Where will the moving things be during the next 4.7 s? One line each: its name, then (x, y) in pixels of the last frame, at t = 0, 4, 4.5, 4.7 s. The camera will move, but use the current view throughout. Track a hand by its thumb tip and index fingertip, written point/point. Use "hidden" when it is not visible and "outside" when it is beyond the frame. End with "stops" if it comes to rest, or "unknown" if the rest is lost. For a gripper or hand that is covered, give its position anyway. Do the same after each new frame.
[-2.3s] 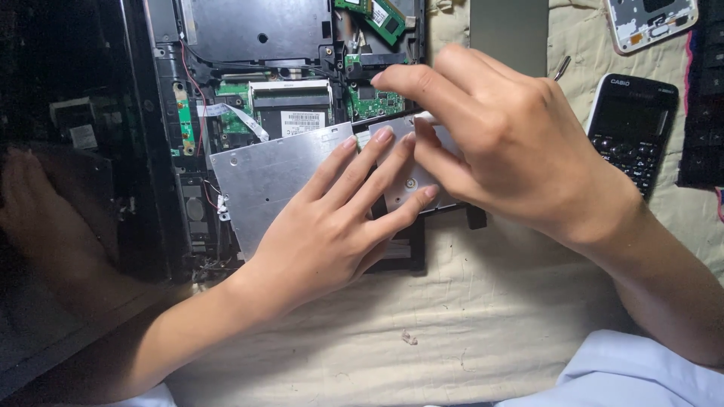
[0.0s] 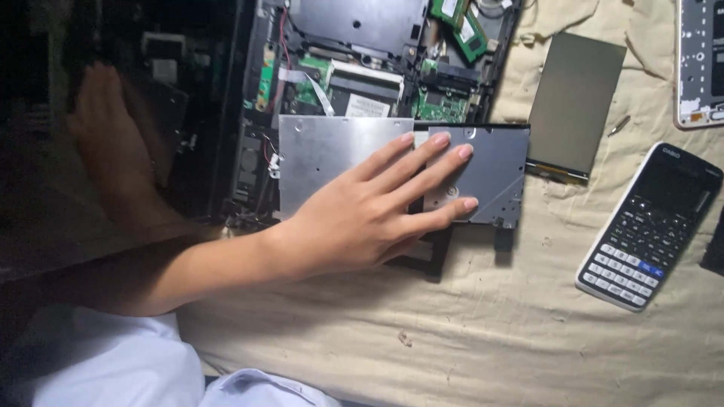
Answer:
small white screwdriver: hidden outside (633, 138) (624, 136)
left hand: (423, 235)/(475, 196) (434, 231)/(487, 190) (435, 230)/(490, 191) (435, 231)/(493, 193)

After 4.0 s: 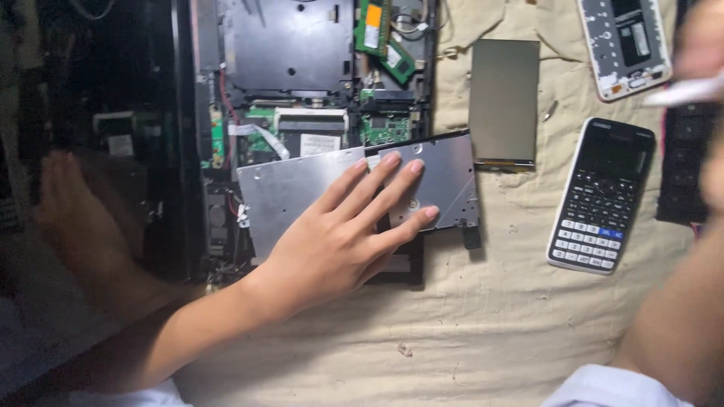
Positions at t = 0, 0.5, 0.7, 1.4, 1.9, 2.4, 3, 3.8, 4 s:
small white screwdriver: (684, 93) (544, 132) (538, 131) (526, 127) (494, 135) (483, 138) (469, 141) hidden hidden
left hand: (398, 248)/(435, 201) (399, 247)/(438, 202) (398, 249)/(440, 204) (399, 250)/(441, 205) (401, 249)/(441, 204) (401, 246)/(442, 200) (400, 245)/(442, 203) (414, 251)/(440, 199) (407, 252)/(439, 202)
right hand: (667, 71)/(644, 64) (483, 130)/(492, 147) (496, 135)/(498, 129) (472, 128)/(484, 120) (454, 146)/(465, 137) (450, 132)/(451, 114) (454, 144)/(436, 113) (446, 127)/(435, 103) (435, 130)/(446, 114)

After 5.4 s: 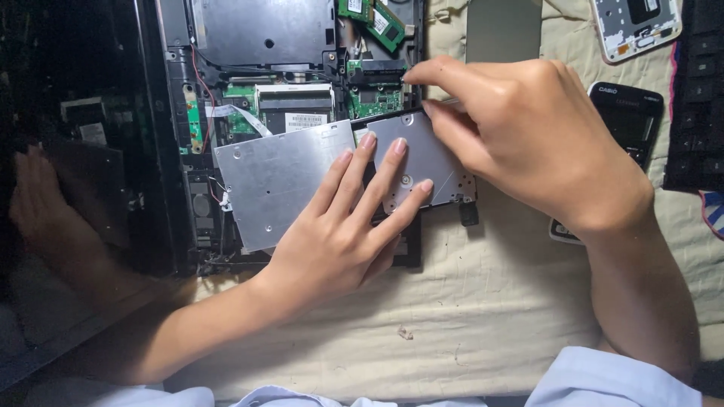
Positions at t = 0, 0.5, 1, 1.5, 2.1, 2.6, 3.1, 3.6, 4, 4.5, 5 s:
small white screwdriver: (455, 105) (467, 101) hidden hidden (502, 125) (492, 131) hidden hidden hidden hidden hidden
left hand: (395, 238)/(427, 177) (395, 238)/(428, 178) (394, 239)/(428, 179) (397, 237)/(429, 178) (395, 236)/(428, 180) (394, 236)/(428, 180) (395, 235)/(428, 180) (395, 236)/(428, 181) (393, 236)/(425, 181) (390, 241)/(412, 189) (387, 243)/(410, 188)
right hand: (439, 103)/(427, 79) (441, 93)/(428, 71) (437, 91)/(435, 77) (467, 118)/(448, 84) (488, 132)/(465, 93) (488, 136)/(459, 100) (488, 133)/(470, 111) (482, 128)/(474, 113) (443, 179)/(420, 147) (409, 182)/(413, 162) (408, 184)/(419, 168)

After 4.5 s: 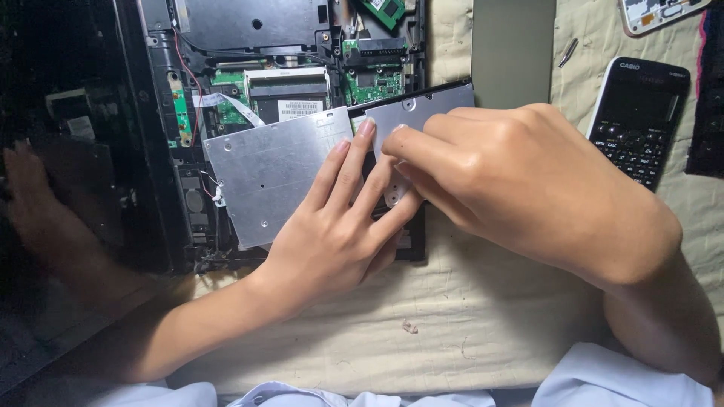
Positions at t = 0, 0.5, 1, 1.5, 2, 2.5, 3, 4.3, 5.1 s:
left hand: (391, 233)/(414, 179) (389, 235)/(412, 177) (388, 237)/(411, 181) (393, 232)/(418, 175) (398, 227)/(431, 168) stops
right hand: (408, 172)/(412, 150) (406, 174)/(419, 157) (405, 173)/(425, 163) (418, 173)/(418, 146) (504, 153)/(489, 121) (490, 147)/(477, 123) (484, 151)/(474, 123) (487, 162)/(488, 143) (508, 184)/(501, 168)

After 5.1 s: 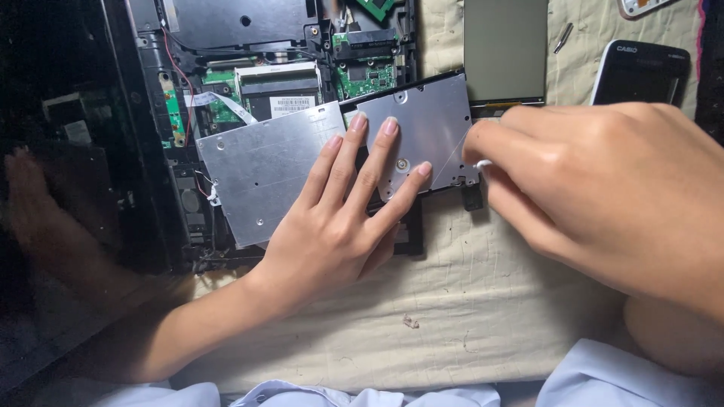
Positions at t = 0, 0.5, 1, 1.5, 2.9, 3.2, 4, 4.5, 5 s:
left hand: (391, 220)/(423, 160) (393, 221)/(424, 160) (391, 221)/(422, 161) (393, 223)/(424, 162) (392, 220)/(425, 161) (393, 220)/(426, 160) (393, 223)/(427, 162) (394, 222)/(420, 156) (391, 218)/(395, 141)
right hand: (504, 175)/(496, 159) (483, 186)/(491, 173) (462, 184)/(482, 173) (459, 185)/(482, 179) (493, 180)/(514, 181) (486, 183)/(514, 184) (478, 181)/(509, 185) (498, 194)/(501, 183) (458, 182)/(471, 174)

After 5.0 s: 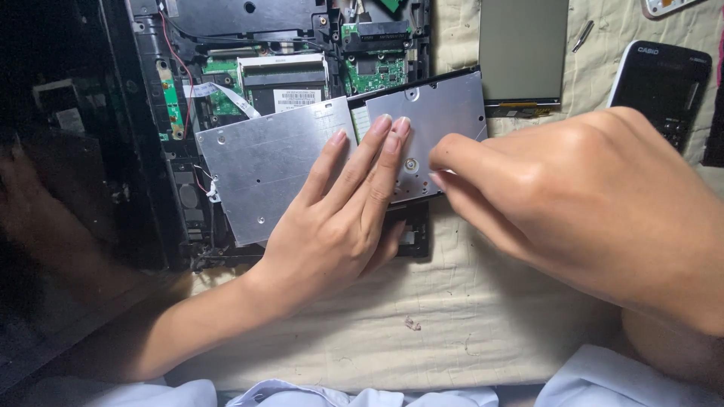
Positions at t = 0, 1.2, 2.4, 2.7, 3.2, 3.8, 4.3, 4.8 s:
small white screwdriver: hidden hidden (405, 200) (406, 198) (407, 196) (401, 208) (396, 219) (405, 218)
left hand: (394, 214)/(401, 134) (401, 207)/(403, 136) (399, 208)/(411, 140) (402, 212)/(408, 140) (402, 210)/(409, 143) (398, 207)/(402, 138) (394, 208)/(408, 141) (398, 209)/(415, 141)
right hand: (465, 178)/(479, 170) (426, 215)/(410, 182) (405, 211)/(374, 177) (400, 196)/(390, 172) (397, 204)/(385, 184) (409, 198)/(392, 179) (377, 205)/(341, 171) (397, 222)/(382, 191)

